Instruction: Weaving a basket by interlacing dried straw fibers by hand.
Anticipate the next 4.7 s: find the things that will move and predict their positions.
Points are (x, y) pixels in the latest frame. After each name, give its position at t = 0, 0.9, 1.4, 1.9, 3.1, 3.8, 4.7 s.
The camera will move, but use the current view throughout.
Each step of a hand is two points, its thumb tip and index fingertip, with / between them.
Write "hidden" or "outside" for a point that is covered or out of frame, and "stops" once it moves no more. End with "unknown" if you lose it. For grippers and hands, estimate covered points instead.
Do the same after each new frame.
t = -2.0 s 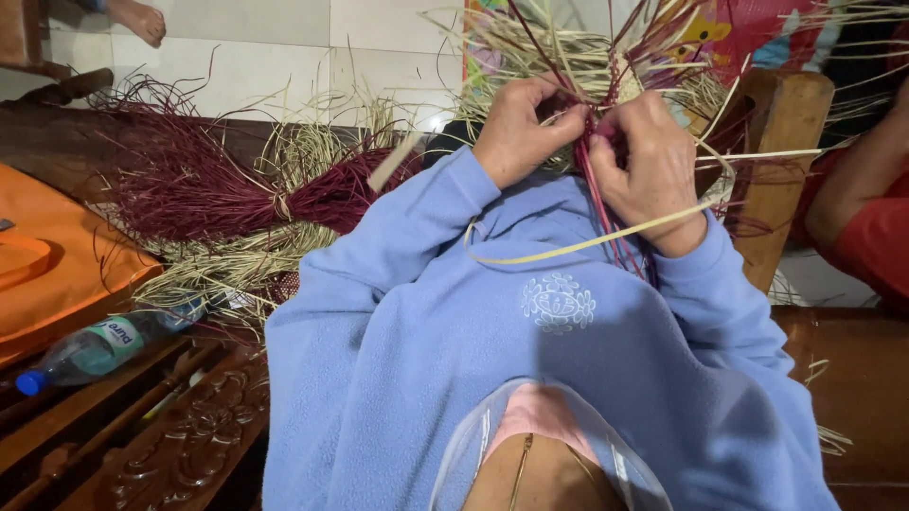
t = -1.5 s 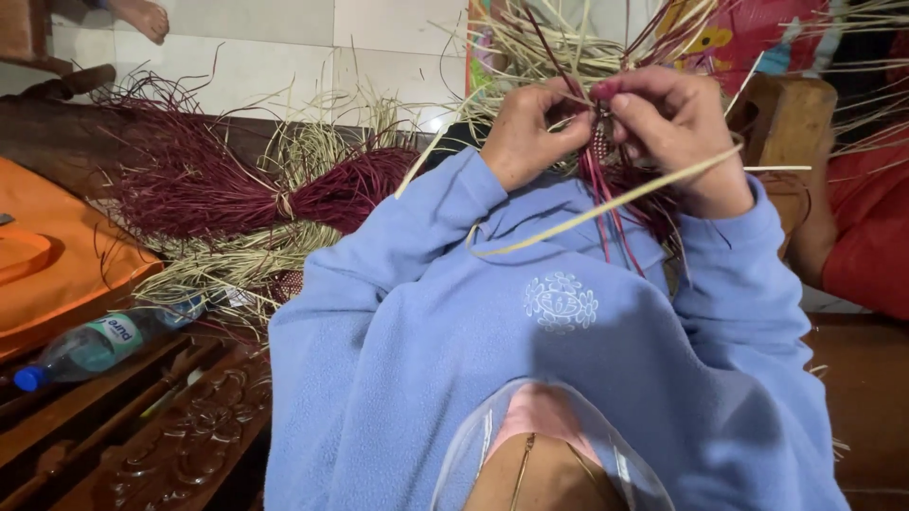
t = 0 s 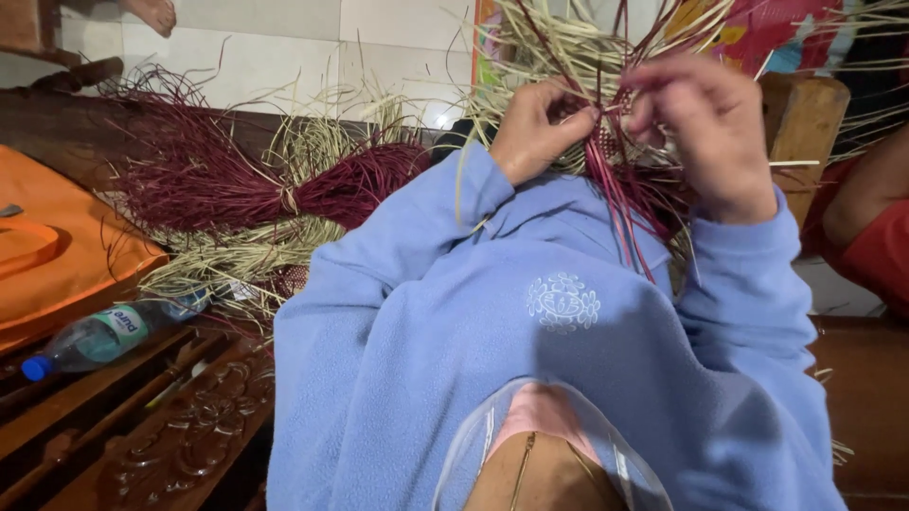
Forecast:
left hand: (593, 114)/(596, 111) (599, 114)/(592, 119) (601, 108)/(606, 112) (599, 107)/(593, 120) (593, 118)/(596, 109) (592, 121)/(595, 119) (388, 129)/(385, 100)
right hand: (642, 97)/(617, 92) (605, 108)/(611, 98) (623, 155)/(618, 140) (666, 120)/(677, 121) (605, 106)/(603, 87) (609, 127)/(606, 130) (586, 164)/(636, 150)

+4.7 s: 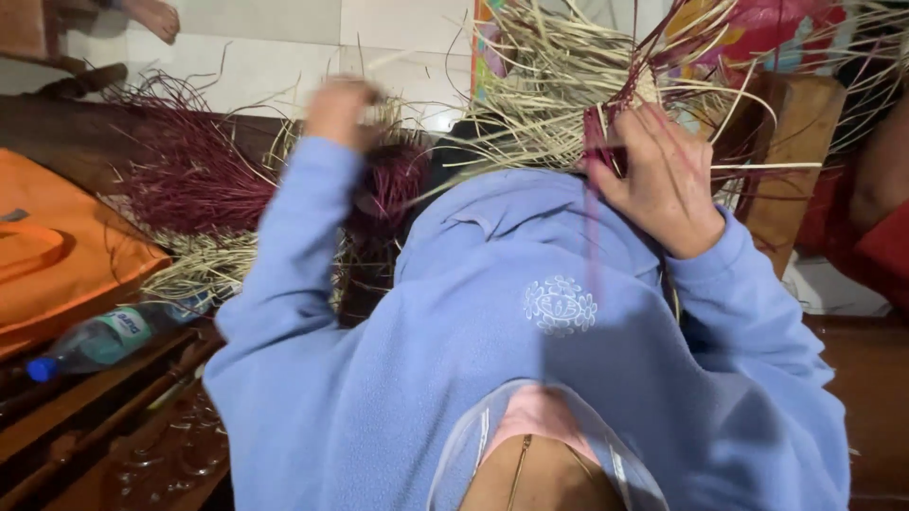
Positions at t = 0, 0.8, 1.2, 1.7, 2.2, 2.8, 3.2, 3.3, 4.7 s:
partly woven straw basket: (614, 105) (608, 98) (598, 100) (584, 106) (588, 107) (596, 121) (598, 109) (598, 109) (414, 214)
left hand: (385, 129)/(381, 100) (575, 129)/(571, 99) (595, 110)/(592, 109) (589, 106)/(587, 111) (590, 102)/(578, 113) (593, 115)/(603, 97) (594, 122)/(586, 112) (595, 119)/(589, 111) unknown
right hand: (578, 160)/(628, 146) (575, 162)/(612, 145) (602, 132)/(627, 104) (581, 82)/(601, 67) (619, 140)/(647, 146) (578, 76)/(562, 88) (537, 116)/(509, 116) (530, 117)/(497, 109) (521, 211)/(525, 205)

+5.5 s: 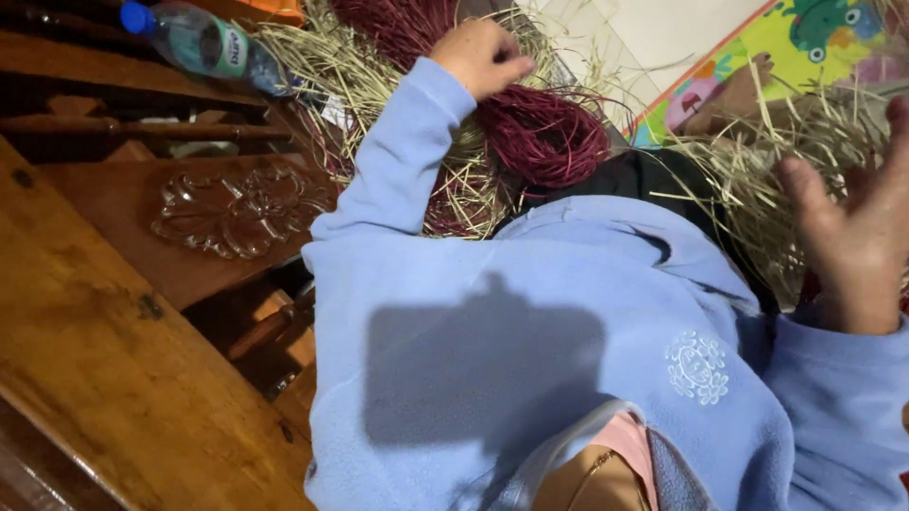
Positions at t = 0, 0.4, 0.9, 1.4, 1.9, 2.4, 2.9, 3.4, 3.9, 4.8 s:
left hand: (541, 68)/(519, 73) (593, 149)/(578, 143) (575, 99)/(553, 109) (580, 82)/(558, 106) (587, 81)/(560, 110) (586, 61)/(577, 108) (586, 62)/(586, 99) (579, 58)/(582, 93) (581, 47)/(572, 116) (610, 88)/(591, 151)
right hand: (790, 162)/(892, 109) (729, 179)/(748, 138) (625, 177)/(619, 158) (571, 170)/(561, 149) (578, 165)/(571, 136) (585, 159)/(582, 135) (590, 156)/(589, 142) (615, 138)/(611, 124) (593, 153)/(587, 139) (588, 141)/(588, 133)

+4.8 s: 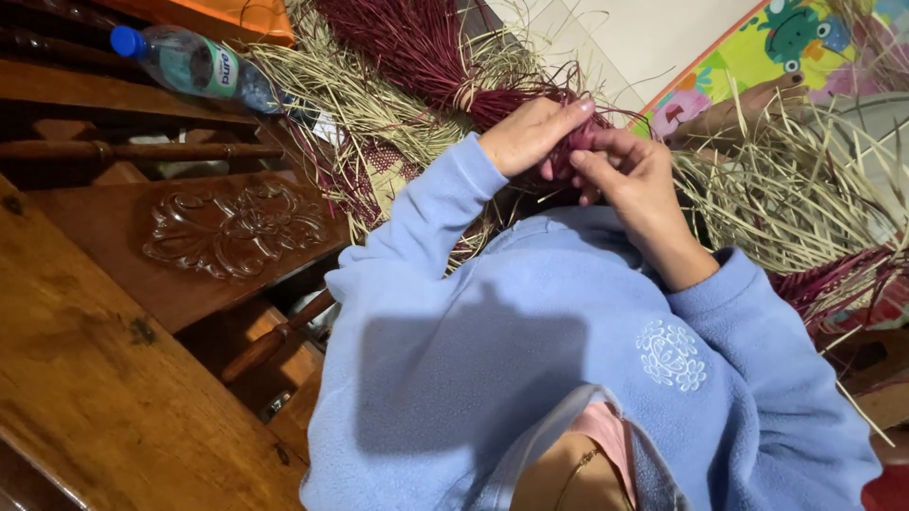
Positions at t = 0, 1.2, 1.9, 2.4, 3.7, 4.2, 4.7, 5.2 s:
tied bundle of maroon straw: (463, 97) (464, 115) (469, 121) stops
single maroon straw strand: hidden (698, 238) (882, 303) outside (783, 173) (738, 167) (826, 206) outside
left hand: (593, 104)/(578, 164) (495, 92)/(493, 107) (506, 49)/(490, 50) outside (609, 23)/(608, 23) outside (822, 89)/(843, 50) outside
right hand: (574, 155)/(574, 147) (820, 281)/(822, 254) unknown

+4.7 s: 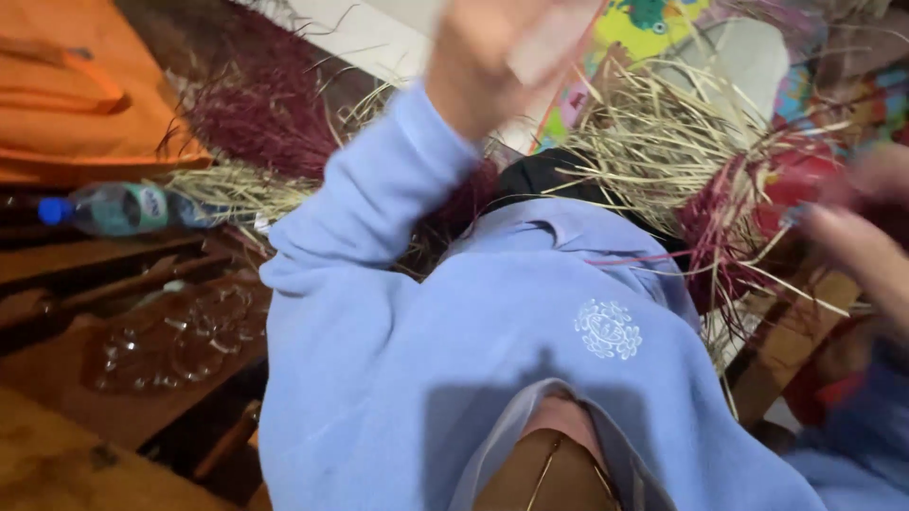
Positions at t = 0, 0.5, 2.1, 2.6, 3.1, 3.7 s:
single maroon straw strand: (664, 137) (815, 164) (643, 115) (634, 151) (818, 320) (743, 282)
left hand: (577, 54)/(573, 21) (785, 182)/(786, 153) (628, 104)/(630, 107) (619, 145)/(619, 142) (683, 258)/(650, 265) (751, 284)/(703, 294)
right hand: (788, 199)/(793, 190) (886, 139)/(897, 118) unknown

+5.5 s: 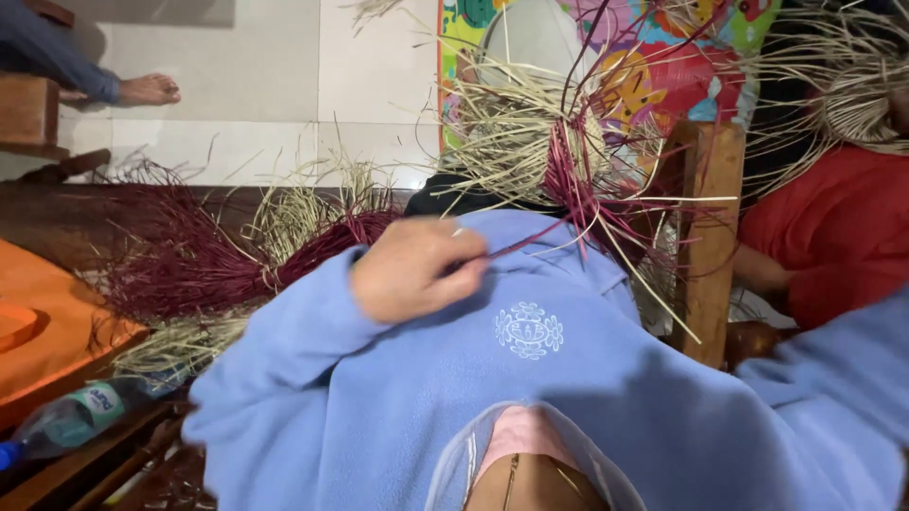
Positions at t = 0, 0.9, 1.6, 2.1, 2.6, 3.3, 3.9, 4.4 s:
single maroon straw strand: (533, 236) (547, 181) (415, 150) (516, 184) (526, 149) (553, 184) (596, 142) hidden
left hand: (490, 267)/(476, 271) (510, 206)/(493, 222) (364, 191)/(366, 217) (482, 186)/(485, 211) (421, 143)/(452, 150) (551, 200)/(556, 187) (529, 164)/(537, 102) unknown
right hand: (819, 168)/(814, 157) (581, 170)/(575, 171) (733, 129)/(734, 111) (546, 182)/(548, 173) (593, 156)/(592, 151) (566, 188)/(563, 181) (661, 165)/(661, 142) (761, 105)/(794, 16)

